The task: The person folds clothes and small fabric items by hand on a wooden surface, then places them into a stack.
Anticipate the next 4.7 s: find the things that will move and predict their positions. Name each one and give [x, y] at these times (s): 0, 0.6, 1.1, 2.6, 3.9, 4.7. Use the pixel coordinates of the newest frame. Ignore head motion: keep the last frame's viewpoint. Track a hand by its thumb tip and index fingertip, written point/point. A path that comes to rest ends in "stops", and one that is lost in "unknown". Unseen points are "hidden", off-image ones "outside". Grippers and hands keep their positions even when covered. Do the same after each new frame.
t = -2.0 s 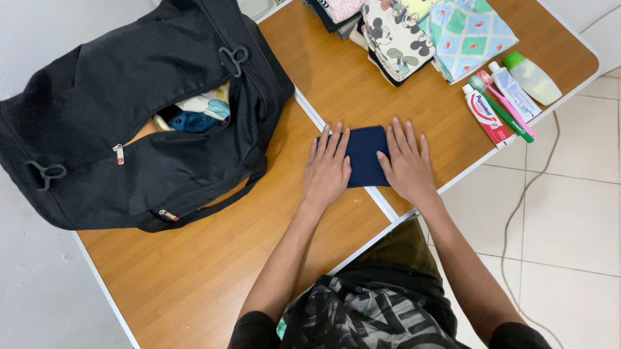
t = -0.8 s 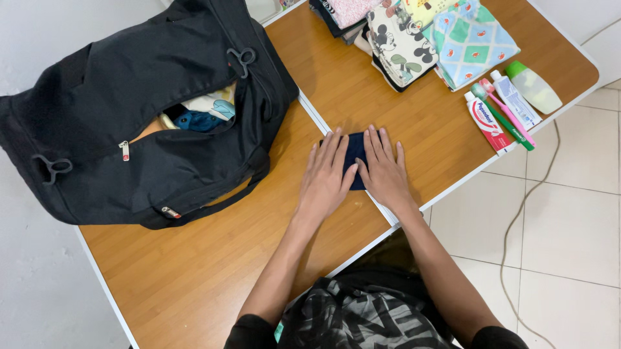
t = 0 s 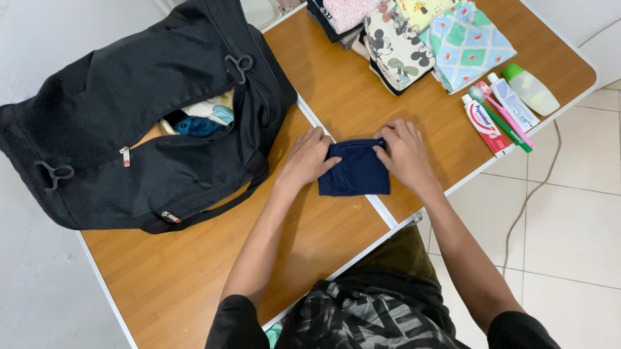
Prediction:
navy blue folded cloth: [355, 168] [361, 154] [360, 168] [360, 169] [368, 135] [376, 17]
left hand: [338, 162]/[329, 148] [335, 171]/[348, 155] [342, 176]/[345, 161] [346, 157]/[343, 133] [351, 147]/[338, 135] [358, 41]/[352, 13]
right hand: [376, 150]/[378, 138] [396, 171]/[396, 163] [395, 172]/[385, 166] [382, 169]/[389, 161] [387, 130]/[390, 128] [403, 12]/outside

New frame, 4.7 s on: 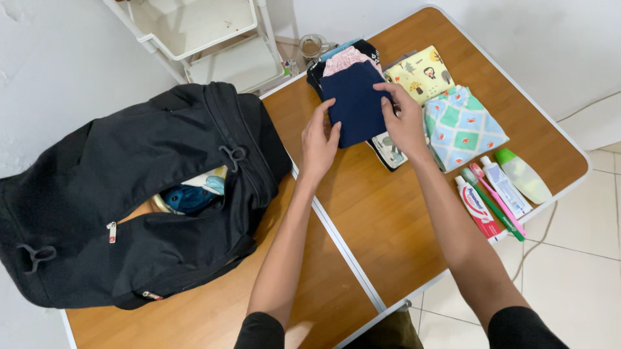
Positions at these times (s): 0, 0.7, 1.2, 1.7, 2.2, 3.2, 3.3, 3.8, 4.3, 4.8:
navy blue folded cloth: [356, 103] [353, 63] [351, 57] [344, 58] [342, 55] [347, 61] stops
left hand: [339, 123]/[332, 98] [336, 92]/[330, 61] [336, 83]/[328, 56] [346, 75]/[337, 45] [343, 84]/[329, 55] [328, 84]/[308, 80] [330, 95]/[309, 85] [346, 98]/[329, 89] [352, 99]/[330, 89] [345, 120]/[342, 107]
right hand: [383, 100]/[377, 87] [377, 60]/[365, 40] [377, 57]/[365, 37] [351, 66]/[352, 37] [354, 67]/[355, 34] [379, 68]/[382, 48] [385, 80]/[388, 61] [369, 131]/[373, 104] [368, 130]/[370, 99] [374, 119]/[371, 112]

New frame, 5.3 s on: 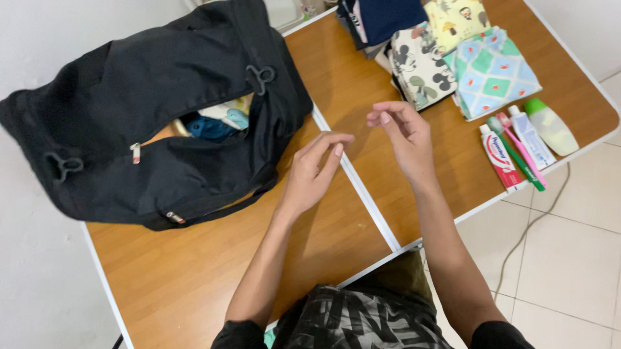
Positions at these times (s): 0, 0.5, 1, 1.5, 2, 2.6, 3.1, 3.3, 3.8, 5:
teal baby romper: [210, 129] [210, 129] [210, 129] [231, 141] [212, 142] [272, 168] [359, 191] [359, 195] [362, 186] [390, 199]
left hand: [341, 147]/[348, 138] [224, 161]/[223, 157] [219, 141]/[209, 134] [211, 135]/[206, 121] [218, 137]/[215, 138] [249, 151]/[246, 141] [331, 190]/[336, 168] [333, 200]/[342, 180] [361, 199]/[370, 183] [350, 182]/[350, 177]
right hand: [383, 115]/[376, 108] [258, 149]/[253, 140] [238, 154]/[250, 147] [240, 158]/[245, 143] [234, 156]/[232, 120] [294, 157]/[288, 135] [378, 180]/[376, 171] [379, 189]/[381, 181] [372, 203]/[367, 187] [436, 194]/[431, 184]

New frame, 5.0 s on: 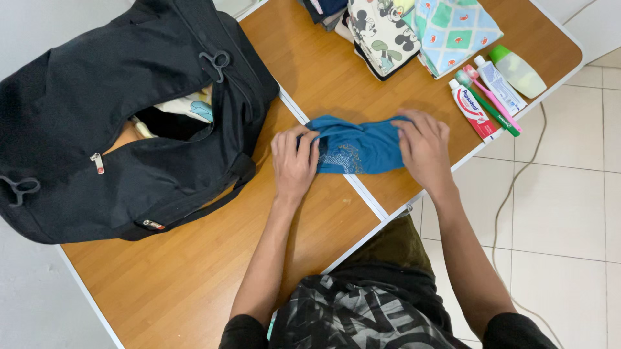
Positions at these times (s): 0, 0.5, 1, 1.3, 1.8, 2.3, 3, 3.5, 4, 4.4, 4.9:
teal baby romper: [357, 146] [352, 146] [358, 118] [365, 113] [364, 118] [359, 135] [352, 134] [346, 132] [355, 131] [358, 123] [358, 117]
left hand: [315, 139]/[314, 133] [305, 138]/[300, 129] [291, 119]/[299, 105] [318, 137]/[321, 134] [334, 150]/[319, 116] [327, 155]/[324, 130] [321, 155]/[326, 135] [323, 155]/[326, 145] [334, 164]/[323, 145] [320, 153]/[320, 140] [317, 149]/[331, 120]
right hand: [401, 133]/[395, 124] [394, 135]/[396, 130] [419, 107]/[423, 100] [412, 138]/[405, 118] [391, 159]/[396, 150] [388, 161]/[394, 154] [339, 82]/[344, 77] [352, 120]/[354, 108] [374, 135]/[381, 115] [377, 127]/[384, 103] [378, 122]/[387, 101]

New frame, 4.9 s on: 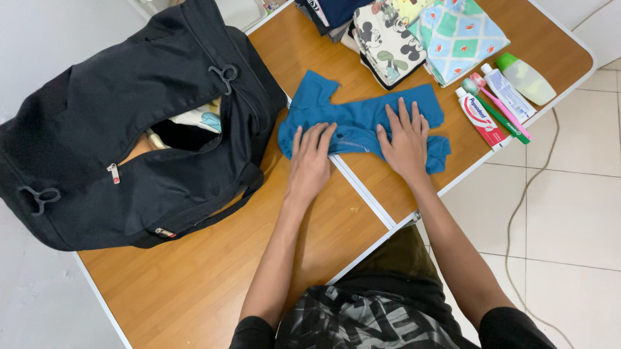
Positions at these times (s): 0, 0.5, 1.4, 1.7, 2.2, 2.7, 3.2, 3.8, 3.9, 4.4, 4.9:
teal baby romper: [359, 123] [357, 125] [361, 130] [359, 129] [360, 128] [365, 128] [366, 129] [362, 135] stops
left hand: [319, 154]/[332, 126] [327, 162]/[327, 151] [334, 176]/[330, 165] [356, 180]/[356, 161] [414, 175]/[420, 155] [410, 176]/[422, 167] [406, 172]/[408, 168] [334, 159]/[334, 139] [340, 166]/[336, 138] [324, 151]/[321, 127] [304, 165]/[302, 147]
right hand: [378, 128]/[388, 107] [396, 159]/[400, 139] [436, 164]/[417, 140] [445, 144]/[450, 129] [435, 153]/[445, 150] [457, 154]/[466, 160] [409, 139]/[418, 121] [396, 134]/[405, 112] [397, 134]/[407, 110] [398, 133]/[407, 110] [406, 136]/[410, 117]

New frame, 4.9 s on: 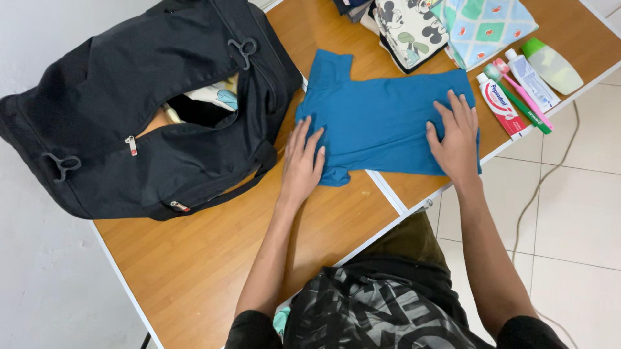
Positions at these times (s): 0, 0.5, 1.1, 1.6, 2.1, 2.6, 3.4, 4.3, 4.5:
left hand: [322, 148]/[320, 129] [320, 177]/[313, 164] [334, 192]/[322, 170] [320, 186]/[317, 185] [369, 154]/[365, 134] [367, 151]/[369, 127] [355, 123]/[350, 99] [341, 121]/[331, 97] [340, 123]/[330, 97]
right hand: [429, 124]/[436, 104] [342, 187]/[338, 172] [342, 178]/[344, 171] [354, 180]/[354, 173] [423, 161]/[429, 155] [436, 171]/[459, 145] [386, 112]/[397, 88] [376, 110]/[384, 82] [337, 101]/[335, 74]

